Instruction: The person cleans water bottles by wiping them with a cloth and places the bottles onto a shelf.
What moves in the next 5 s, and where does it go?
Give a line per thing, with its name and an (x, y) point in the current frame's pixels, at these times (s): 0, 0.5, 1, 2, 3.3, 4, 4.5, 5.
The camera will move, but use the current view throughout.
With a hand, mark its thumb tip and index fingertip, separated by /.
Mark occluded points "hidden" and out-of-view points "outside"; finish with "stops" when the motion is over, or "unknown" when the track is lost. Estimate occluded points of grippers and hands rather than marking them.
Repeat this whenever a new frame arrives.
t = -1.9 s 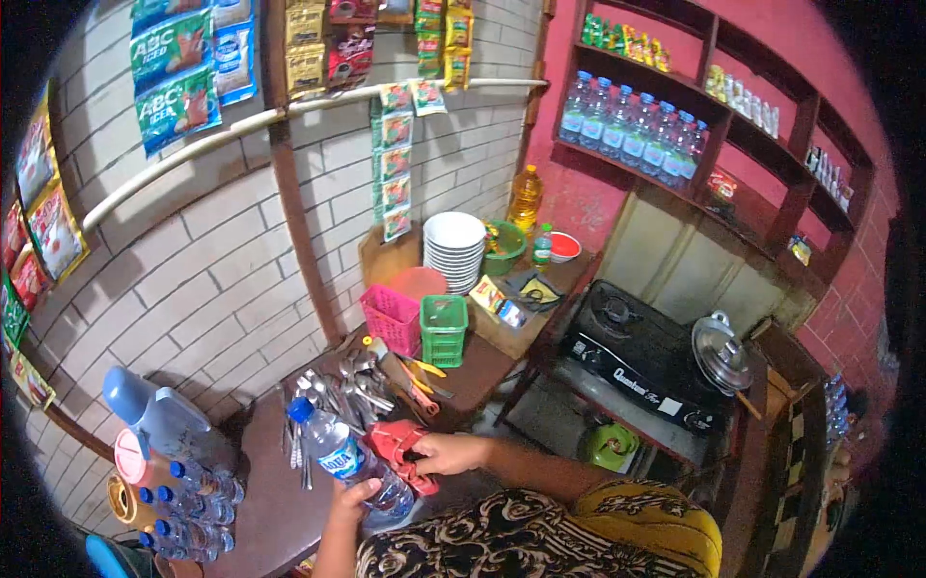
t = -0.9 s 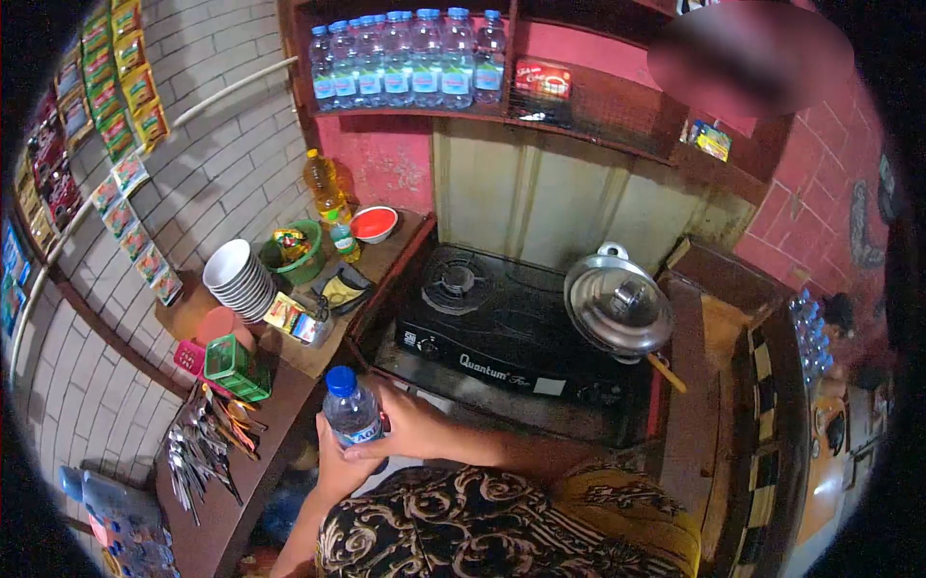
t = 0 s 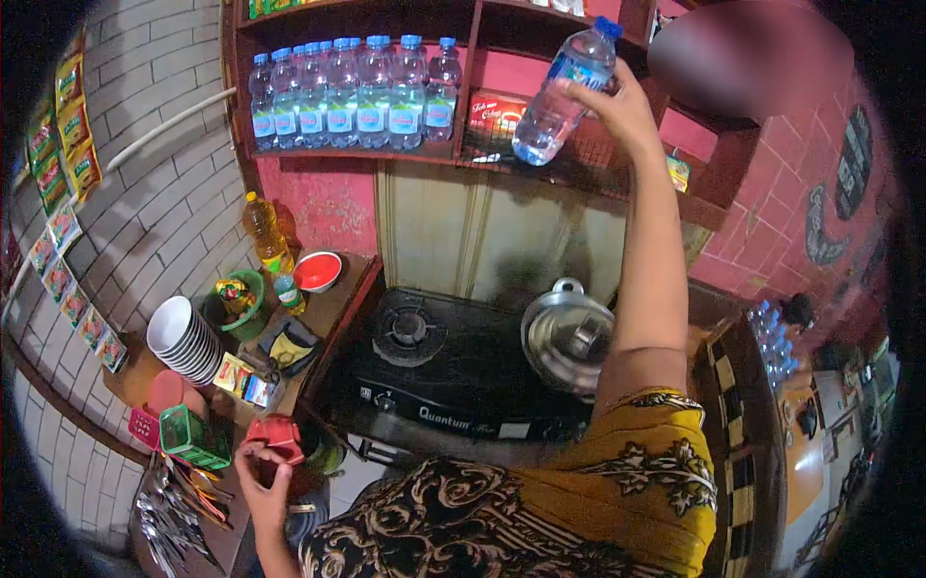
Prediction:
clear Aqua water bottle with blue cap: (567, 94) (582, 79) (552, 113) hidden hidden hidden (542, 132) (542, 132)
red checked cloth: (275, 441) (347, 425) (357, 439) (365, 436) outside (250, 564) (239, 577) (302, 504)
clear Aqua water bottle with blue cap: hidden hidden hidden hidden hidden hidden outside (352, 562)
left hand: (286, 466)/(259, 446) (356, 446)/(330, 434) (367, 458)/(342, 448) (367, 453)/(342, 443) unknown
right hand: (563, 89)/(583, 65) (575, 77)/(593, 53) (545, 103)/(571, 89) (554, 104)/(560, 84) (237, 550)/(240, 544) (244, 538)/(246, 532) outside/(225, 570) (284, 498)/(257, 489)

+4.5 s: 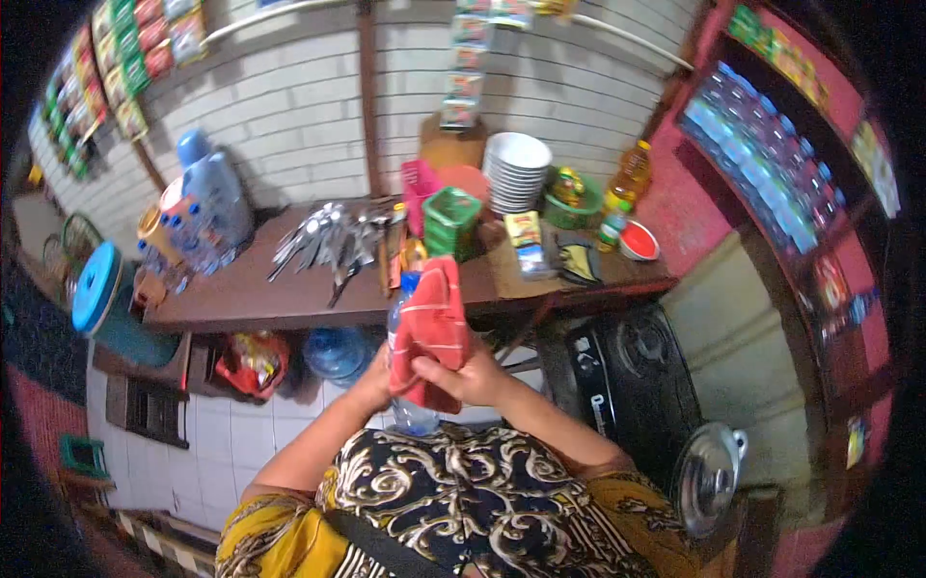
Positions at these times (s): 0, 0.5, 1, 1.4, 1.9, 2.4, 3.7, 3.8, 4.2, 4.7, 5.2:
red checked cloth: (431, 329) (568, 351) (562, 334) (553, 317) (505, 319) (535, 346) (530, 326) (531, 334) (539, 344) (538, 339) (523, 347)
clear Aqua water bottle with blue cap: (408, 361) (538, 411) (522, 369) (508, 376) (477, 312) (501, 342) (504, 310) (502, 308) (507, 314) (516, 314) (500, 315)
left hand: (419, 369)/(415, 325) (536, 434)/(554, 415) (542, 401)/(530, 369) (489, 401)/(524, 400) (483, 380)/(451, 330) (476, 415)/(502, 396) (505, 401)/(491, 353) (500, 394)/(475, 339) (498, 409)/(492, 349) (512, 416)/(510, 357) (470, 388)/(462, 360)
right hand: (425, 363)/(426, 314) (573, 334)/(552, 307) (561, 304)/(561, 286) (564, 304)/(539, 260) (463, 326)/(478, 302) (532, 341)/(525, 278) (496, 338)/(502, 316) (483, 346)/(493, 330) (508, 356)/(488, 328) (505, 340)/(498, 316) (488, 367)/(488, 344)

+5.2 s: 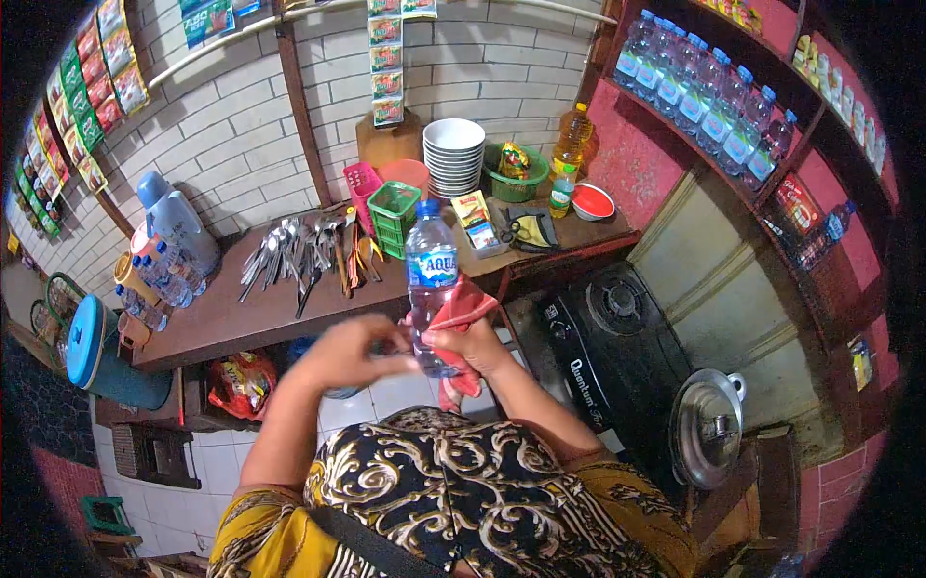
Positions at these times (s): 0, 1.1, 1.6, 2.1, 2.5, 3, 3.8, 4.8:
red checked cloth: (462, 314) (447, 389) (444, 388) (457, 412) (452, 352) (455, 353) (460, 314) (414, 310)
clear Aqua water bottle with blue cap: (433, 286) (421, 343) (399, 324) (406, 326) (403, 301) (395, 310) (416, 320) (368, 353)
left hand: (411, 360)/(402, 335) (449, 369)/(415, 307) (432, 341)/(393, 287) (389, 323)/(421, 271) (439, 302)/(396, 266) (440, 350)/(422, 302) (430, 382)/(426, 314) (368, 397)/(369, 342)
right hand: (428, 338)/(427, 317) (446, 320)/(420, 325) (436, 326)/(397, 338) (461, 387)/(409, 387) (414, 384)/(424, 325) (415, 386)/(426, 328) (399, 338)/(426, 282) (351, 258)/(352, 283)

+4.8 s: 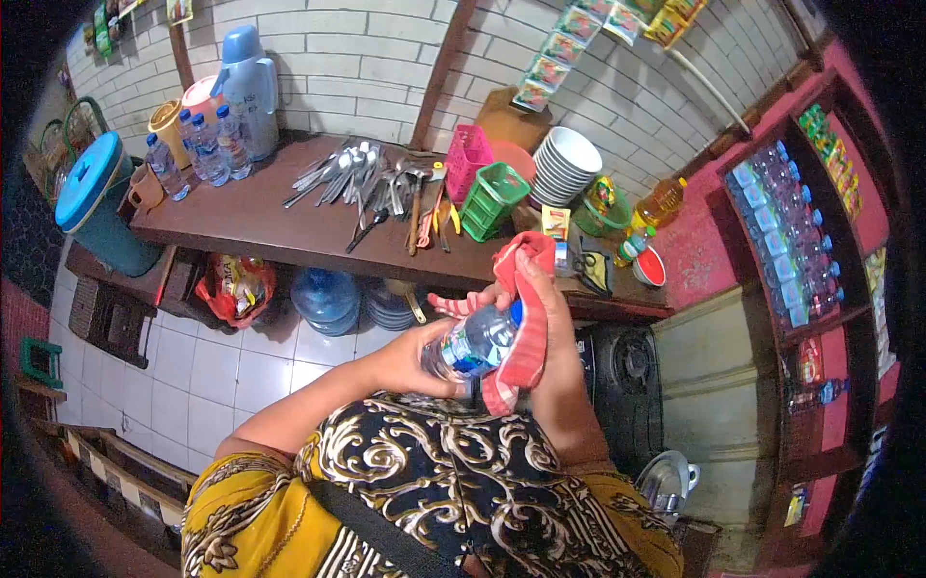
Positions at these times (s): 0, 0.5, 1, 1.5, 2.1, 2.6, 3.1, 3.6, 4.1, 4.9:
red checked cloth: (524, 318) (440, 219) (418, 212) stops
clear Aqua water bottle with blue cap: (470, 347) (296, 243) (294, 217) (445, 267) (721, 387) (842, 415) (837, 415) (815, 414) stops
left hand: (457, 393)/(473, 334) (298, 272)/(312, 249) (283, 230)/(310, 220) (417, 283)/(474, 305) (652, 432)/(641, 426) (628, 395)/(622, 389) (594, 387)/(586, 382) (592, 389)/(583, 383) (593, 390)/(582, 387) (554, 388)/(546, 383)
right hand: (524, 255)/(504, 277) (455, 168)/(448, 180) (418, 202)/(439, 199) (447, 296)/(454, 250) (738, 431)/(753, 400) (843, 423)/(855, 420) (836, 420)/(849, 417) (816, 420)/(829, 412) (814, 419)/(831, 410) (822, 415)/(840, 426)

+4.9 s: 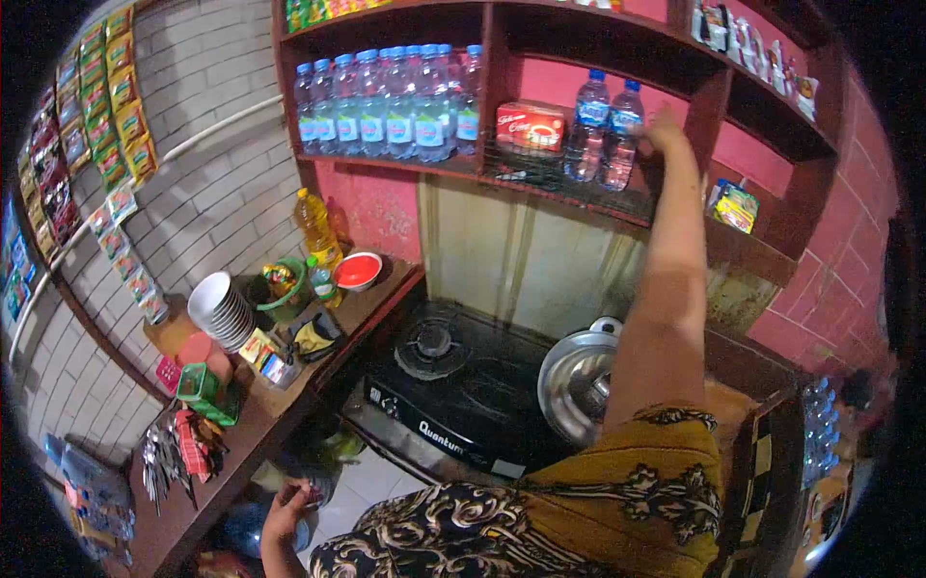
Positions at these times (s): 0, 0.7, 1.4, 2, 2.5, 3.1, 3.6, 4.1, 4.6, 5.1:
red checked cloth: (190, 441) (190, 441) (195, 448) (164, 401) (156, 409) (162, 463) (134, 492) (146, 498) (161, 480) (157, 459)
clear Aqua water bottle with blue cap: hidden hidden hidden hidden hidden hidden hidden (149, 547) (144, 537) (146, 515)
left hand: (305, 488)/(306, 486) (184, 524)/(191, 525) (153, 545)/(159, 547) (123, 526)/(128, 529) (114, 541)/(119, 553) unknown
right hand: (626, 127)/(660, 102) (252, 482)/(235, 462) (177, 469)/(160, 438) (138, 405)/(138, 402) (131, 403)/(123, 412) (129, 459)/(124, 468) (97, 489)/(99, 488) (108, 505)/(102, 470) (119, 487)/(110, 458) (116, 456)/(116, 440)

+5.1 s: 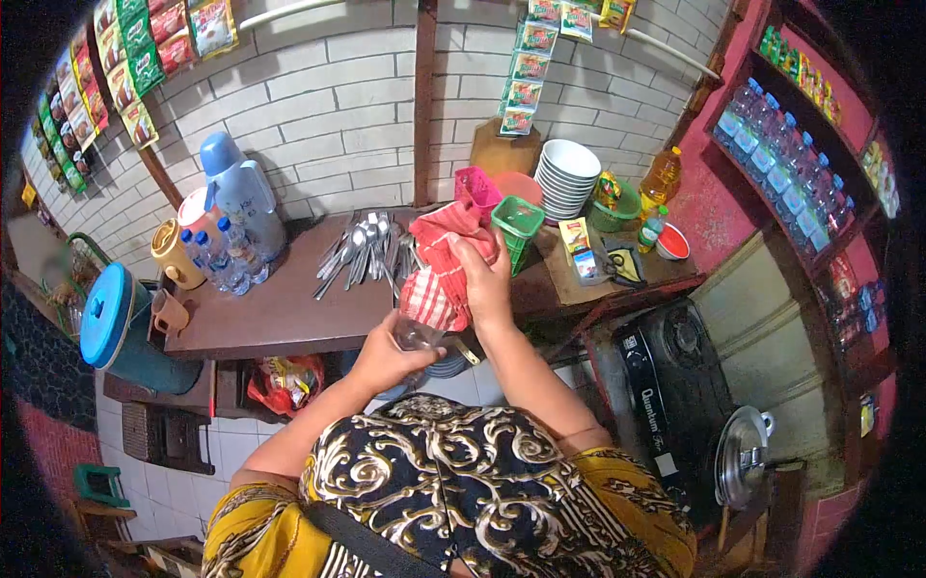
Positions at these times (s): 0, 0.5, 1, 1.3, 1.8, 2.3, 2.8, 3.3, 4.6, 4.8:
red checked cloth: (443, 263) (446, 254) (401, 282) (421, 286) (406, 274) (407, 265) (414, 276) (431, 288) (413, 287) (431, 317)
clear Aqua water bottle with blue cap: (418, 327) (414, 324) (392, 296) (391, 306) (384, 314) (393, 295) (402, 269) (411, 255) (407, 228) (412, 267)
left hand: (437, 350)/(418, 323) (420, 354)/(436, 340) (408, 330)/(394, 302) (371, 332)/(412, 348) (386, 333)/(394, 302) (394, 327)/(394, 294) (378, 308)/(413, 311) (386, 310)/(418, 311) (388, 310)/(413, 297) (373, 316)/(414, 337)
right hand: (456, 238)/(465, 219) (455, 232)/(439, 215) (403, 268)/(400, 249) (430, 273)/(395, 251) (408, 259)/(411, 237) (401, 260)/(410, 232) (411, 276)/(408, 236) (421, 291)/(417, 244) (406, 298)/(412, 246) (419, 329)/(415, 270)

